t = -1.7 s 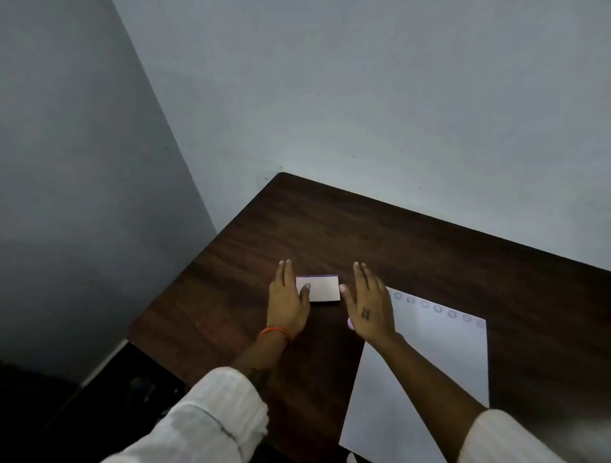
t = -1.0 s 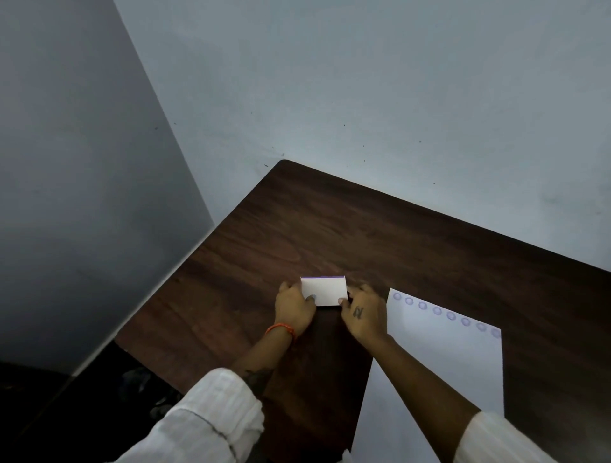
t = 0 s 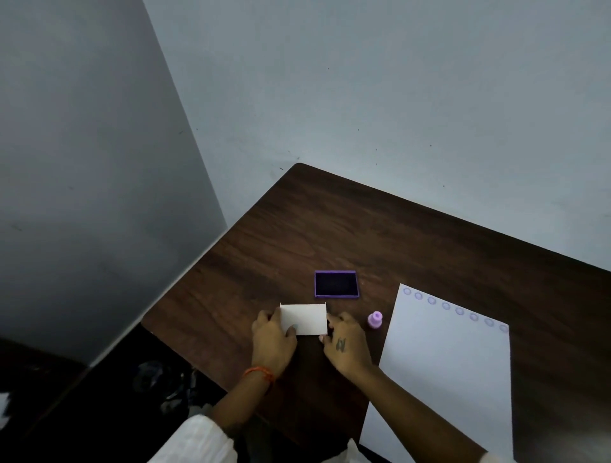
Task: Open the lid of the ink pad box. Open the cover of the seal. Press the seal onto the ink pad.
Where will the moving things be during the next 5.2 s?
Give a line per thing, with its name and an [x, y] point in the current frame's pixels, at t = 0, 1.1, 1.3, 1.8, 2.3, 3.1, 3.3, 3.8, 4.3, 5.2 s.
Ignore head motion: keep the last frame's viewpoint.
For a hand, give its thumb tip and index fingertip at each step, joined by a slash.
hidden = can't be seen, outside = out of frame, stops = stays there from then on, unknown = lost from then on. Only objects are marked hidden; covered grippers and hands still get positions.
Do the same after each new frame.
small lilac seal stamp: [376, 318] [377, 316] [379, 311] [376, 307] [386, 306] [389, 304] [389, 301] [400, 297] [398, 289] [376, 265]
round lilac seal cap: [374, 324] [373, 317] [372, 316] [369, 308] [373, 306] [373, 303] [372, 303] [363, 322] stops
left hand: [293, 324]/[276, 304] [371, 319]/[370, 315] [375, 317]/[372, 311] [374, 315]/[371, 304] [378, 313]/[376, 303] [379, 314]/[377, 300] [378, 313]/[376, 300] [368, 327]/[370, 315] [352, 307]/[350, 286] [328, 295]/[318, 264]
right hand: [321, 333]/[324, 309] [369, 315]/[372, 314] [372, 309]/[371, 311] [376, 304]/[375, 302] [377, 303]/[377, 298] [379, 299]/[379, 296] [385, 301]/[382, 296] [399, 306]/[397, 299] [398, 300]/[391, 287] [381, 278]/[374, 269]

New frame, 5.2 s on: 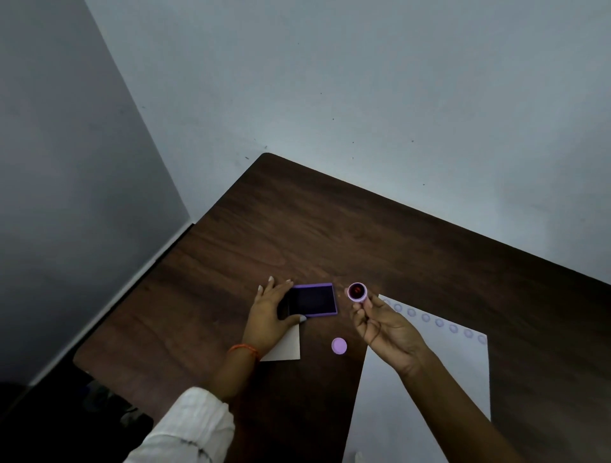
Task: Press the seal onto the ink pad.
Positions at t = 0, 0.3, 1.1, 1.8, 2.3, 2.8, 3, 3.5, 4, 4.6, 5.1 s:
small lilac seal stamp: [358, 293] [331, 294] [303, 303] [301, 295] [300, 295] [305, 303] [305, 304] [313, 307] [314, 302] [317, 304] [323, 303]
right hand: [363, 308]/[354, 292] [331, 297]/[327, 289] [307, 301]/[300, 291] [305, 294]/[299, 285] [306, 298]/[301, 287] [309, 301]/[302, 290] [312, 299]/[302, 290] [316, 305]/[308, 295] [319, 298]/[318, 305] [317, 300]/[311, 290] [323, 301]/[317, 289]

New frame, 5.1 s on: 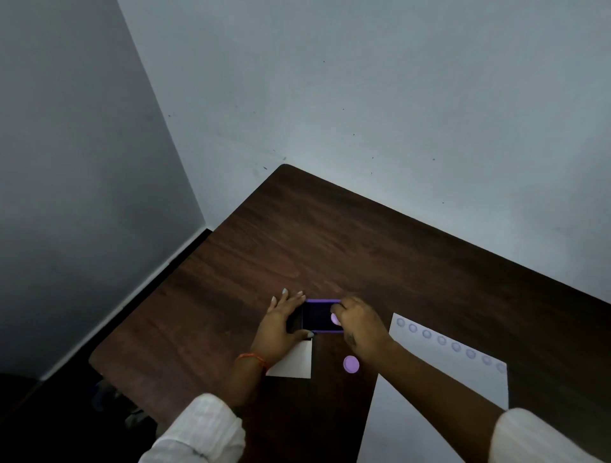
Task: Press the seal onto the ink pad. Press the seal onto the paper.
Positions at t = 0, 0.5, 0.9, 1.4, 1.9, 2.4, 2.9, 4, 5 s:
small lilac seal stamp: [336, 318] [333, 308] [324, 313] [316, 317] [310, 318] [353, 311] [431, 353] [430, 342] [399, 333]
left hand: [310, 329]/[303, 290] [310, 328]/[303, 289] [310, 328]/[302, 290] [311, 328]/[303, 290] [311, 327]/[303, 289] [312, 328]/[305, 289] [333, 332]/[331, 289] [385, 361]/[396, 312] [387, 362]/[397, 318]
right hand: [336, 317]/[330, 304] [338, 305]/[335, 305] [329, 315]/[320, 298] [318, 315]/[313, 309] [316, 320]/[307, 303] [347, 316]/[346, 303] [430, 355]/[428, 346] [428, 341]/[428, 338] [394, 340]/[401, 321]

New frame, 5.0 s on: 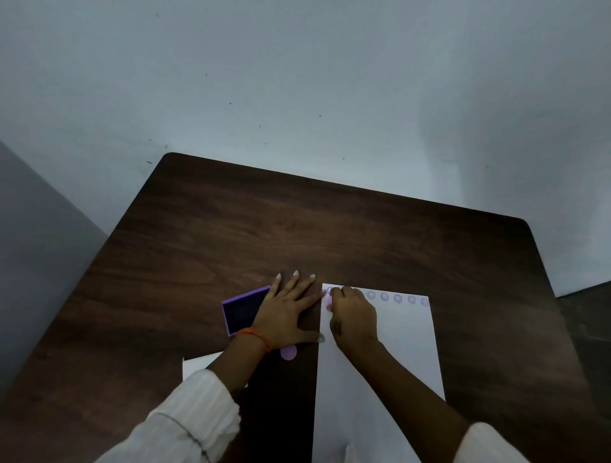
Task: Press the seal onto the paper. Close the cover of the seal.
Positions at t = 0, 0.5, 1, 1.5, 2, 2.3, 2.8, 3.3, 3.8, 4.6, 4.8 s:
small lilac seal stamp: [330, 302] [330, 304] [330, 301] [368, 324] [356, 352] [350, 352] [311, 370] [311, 369] [307, 367] [308, 357] [305, 347]
round lilac seal cap: [288, 352] [288, 352] [288, 352] [288, 352] [288, 352] [292, 357] [296, 366] [297, 373] [297, 369] [296, 361] [293, 351]
left hand: [324, 334]/[326, 287] [324, 335]/[325, 286] [324, 335]/[325, 286] [316, 336]/[312, 294] [294, 358]/[290, 337] [300, 360]/[296, 343] [304, 371]/[304, 348] [303, 373]/[304, 357] [305, 369]/[303, 354] [303, 363]/[304, 351] [294, 363]/[295, 342]
right hand: [327, 310]/[331, 289] [328, 308]/[329, 286] [328, 304]/[334, 288] [369, 326]/[360, 320] [357, 352]/[349, 346] [351, 351]/[343, 347] [302, 363]/[305, 357] [297, 366]/[304, 366] [308, 356]/[311, 355] [295, 361]/[302, 343] [293, 347]/[298, 338]

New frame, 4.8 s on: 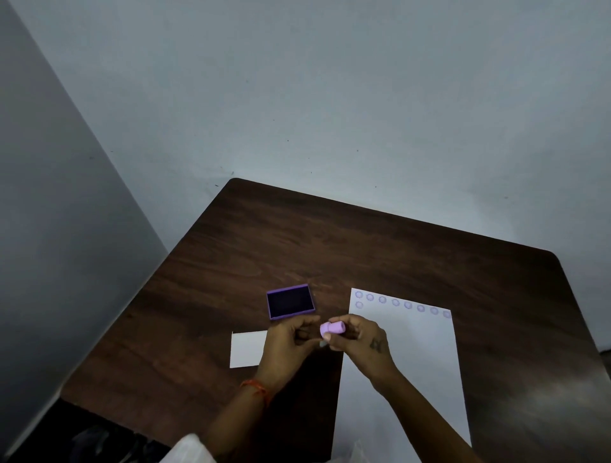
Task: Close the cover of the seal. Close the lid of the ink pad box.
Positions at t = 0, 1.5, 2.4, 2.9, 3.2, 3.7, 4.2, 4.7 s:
white ink pad lid: [250, 348] [261, 348] [295, 309] [293, 311] [293, 313] [293, 313] [292, 307] [290, 303]
left hand: [325, 339]/[327, 319] [250, 351]/[228, 334] [286, 314]/[270, 300] [283, 316]/[270, 300] [280, 318]/[270, 303] [272, 312]/[267, 307] [274, 305]/[270, 308] [273, 303]/[271, 310]
right hand: [325, 327]/[329, 323] [269, 354]/[284, 324] [302, 309]/[315, 291] [302, 309]/[313, 292] [302, 312]/[311, 296] [308, 306]/[313, 297] [307, 301]/[313, 291] [305, 297]/[311, 290]

